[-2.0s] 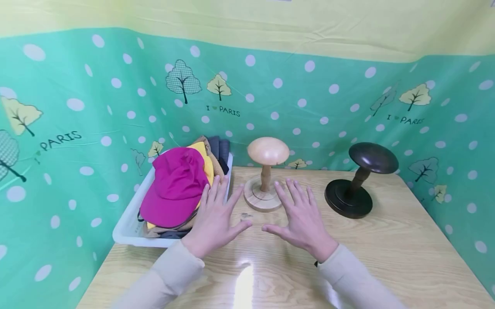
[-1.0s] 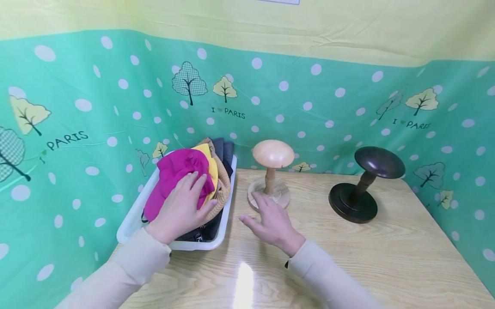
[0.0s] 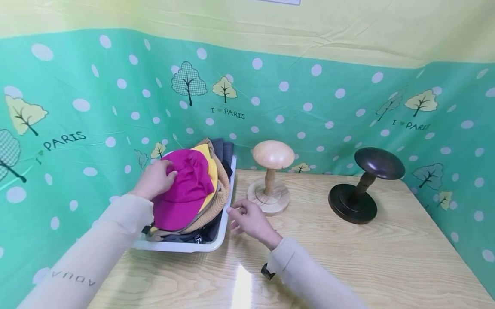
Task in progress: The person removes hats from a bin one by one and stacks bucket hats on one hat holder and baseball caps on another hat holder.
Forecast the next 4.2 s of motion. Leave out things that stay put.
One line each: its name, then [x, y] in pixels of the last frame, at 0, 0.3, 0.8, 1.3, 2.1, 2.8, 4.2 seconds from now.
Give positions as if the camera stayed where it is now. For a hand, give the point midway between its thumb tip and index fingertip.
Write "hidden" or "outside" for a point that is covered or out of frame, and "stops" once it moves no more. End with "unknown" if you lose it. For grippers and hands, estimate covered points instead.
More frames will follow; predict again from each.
magenta baseball cap: [184, 187] [184, 187] [186, 187] [186, 187] [181, 187] [178, 182] [218, 193]
left hand: [169, 169] [170, 168] [173, 170] [169, 167] [156, 157] [149, 154] [179, 162]
right hand: [225, 211] [222, 215] [220, 219] [220, 219] [220, 219] [219, 220] [229, 204]

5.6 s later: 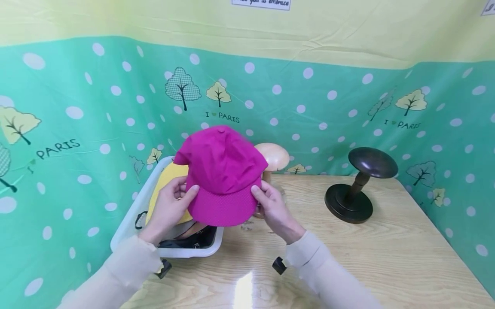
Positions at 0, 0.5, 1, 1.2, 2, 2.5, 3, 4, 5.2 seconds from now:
magenta baseball cap: [222, 173] [253, 145] [264, 143] [263, 147] [269, 172] [268, 183] [268, 185] [268, 181] [267, 180]
left hand: [191, 183] [222, 151] [235, 146] [238, 154] [246, 180] [245, 193] [243, 202] [253, 203] [204, 184]
right hand: [246, 187] [278, 158] [287, 154] [286, 158] [290, 182] [288, 199] [284, 203] [286, 207] [258, 214]

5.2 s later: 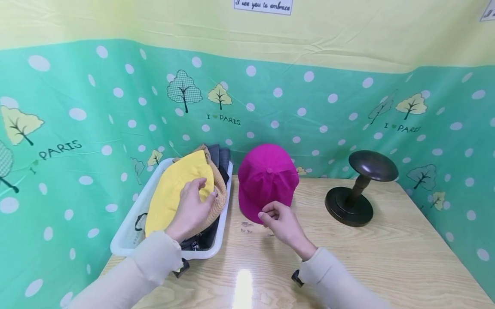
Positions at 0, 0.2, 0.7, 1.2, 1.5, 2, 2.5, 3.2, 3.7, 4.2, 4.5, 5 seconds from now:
yellow bucket hat: [175, 189] [175, 189] [175, 189] [187, 191] [186, 191] [183, 191] [182, 192] [183, 190] [190, 194] [202, 192] stops
left hand: [205, 186] [195, 180] [173, 172] [164, 177] [160, 179] [157, 187] [154, 183] [157, 167] [181, 173] [201, 185] stops
right hand: [259, 216] [253, 217] [236, 219] [225, 225] [219, 228] [215, 233] [215, 233] [215, 233] [221, 219] [208, 190] [210, 192] [213, 195]

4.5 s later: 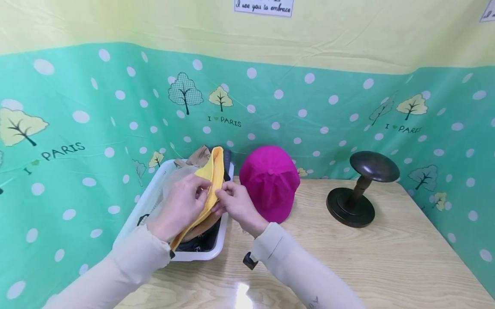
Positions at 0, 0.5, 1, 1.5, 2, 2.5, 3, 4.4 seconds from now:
yellow bucket hat: [207, 193] [206, 194] [205, 193] [212, 181] [217, 182] [215, 178] [206, 178] [210, 190]
left hand: [203, 189] [200, 189] [173, 172] [157, 162] [152, 162] [151, 155] [140, 156] [152, 177]
right hand: [211, 194] [214, 196] [236, 197] [259, 199] [275, 204] [269, 196] [264, 195] [259, 192]

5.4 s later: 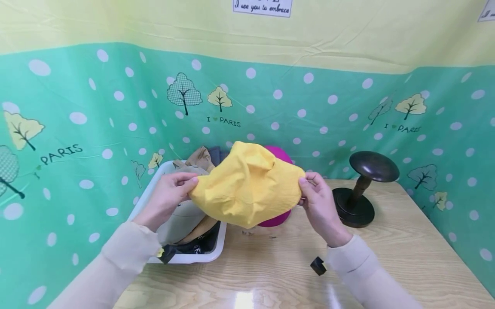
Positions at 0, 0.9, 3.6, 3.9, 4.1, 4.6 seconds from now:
yellow bucket hat: [248, 185] [331, 172] [365, 184] stops
left hand: [196, 179] [278, 155] [326, 186] [325, 188] [323, 189] [322, 192]
right hand: [298, 179] [380, 167] unknown

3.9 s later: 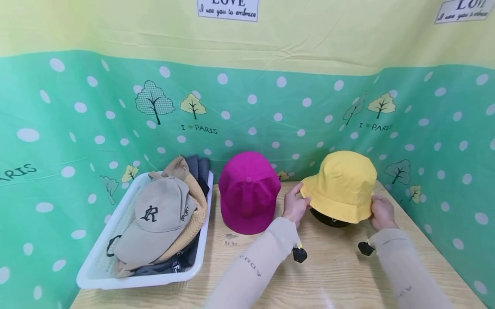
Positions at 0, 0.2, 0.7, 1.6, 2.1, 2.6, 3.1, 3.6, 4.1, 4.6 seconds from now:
left hand: [305, 191] [303, 191] [302, 195] [303, 217] [266, 224] [227, 219] [193, 203] [167, 186] [149, 184] [136, 190]

